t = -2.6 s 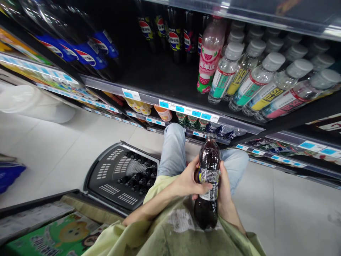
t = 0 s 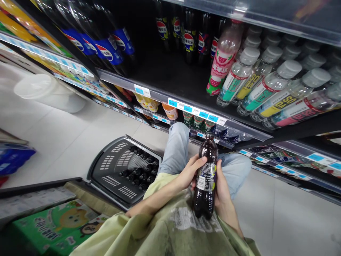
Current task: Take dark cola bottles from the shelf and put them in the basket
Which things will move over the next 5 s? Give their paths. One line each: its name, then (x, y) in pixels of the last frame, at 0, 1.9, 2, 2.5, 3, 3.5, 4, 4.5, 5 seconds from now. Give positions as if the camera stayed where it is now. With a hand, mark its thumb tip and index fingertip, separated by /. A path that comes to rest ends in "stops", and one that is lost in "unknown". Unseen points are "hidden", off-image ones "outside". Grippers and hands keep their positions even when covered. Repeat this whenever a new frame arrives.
dark Pepsi bottle with lime label: (206, 176) (204, 179) (204, 179) (193, 177) (192, 177) (194, 179) (193, 178) (192, 177) (190, 177)
left hand: (208, 157)/(209, 158) (196, 145)/(200, 142) (197, 145)/(199, 142) (199, 147)/(196, 139) (199, 151)/(196, 138) (195, 154)/(196, 138) (198, 144)/(196, 139) (197, 143)/(195, 139) (191, 139)/(192, 140)

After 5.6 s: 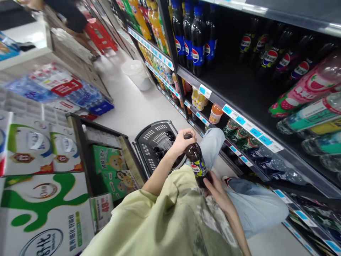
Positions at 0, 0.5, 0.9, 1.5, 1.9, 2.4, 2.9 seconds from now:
dark Pepsi bottle with lime label: (197, 161) (179, 140) (166, 140) (153, 143) (154, 146) (155, 146) (154, 143)
left hand: (198, 140)/(192, 140) (177, 133)/(174, 134) (163, 135)/(161, 136) (151, 138)/(148, 139) (152, 142)/(149, 143) (154, 145)/(151, 144) (151, 144)/(149, 143)
right hand: (204, 180)/(203, 170) (199, 178)/(200, 187) (200, 174)/(200, 176) (198, 166)/(201, 176) (198, 168)/(201, 177) (198, 167)/(199, 175) (197, 166)/(198, 176)

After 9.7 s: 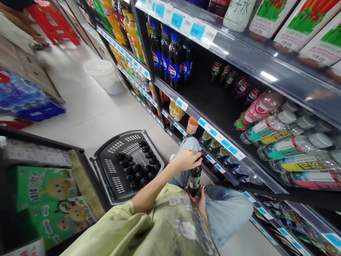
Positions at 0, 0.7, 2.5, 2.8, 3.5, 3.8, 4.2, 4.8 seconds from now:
left hand: (202, 159)/(197, 160) (197, 156)/(192, 156) (201, 154)/(193, 160) (198, 154)/(191, 160) (193, 150)/(185, 155) (192, 150)/(184, 155) (193, 152)/(184, 157) (195, 151)/(187, 156)
right hand: (202, 185)/(192, 186) (202, 186)/(189, 187) (207, 189)/(199, 186) unknown

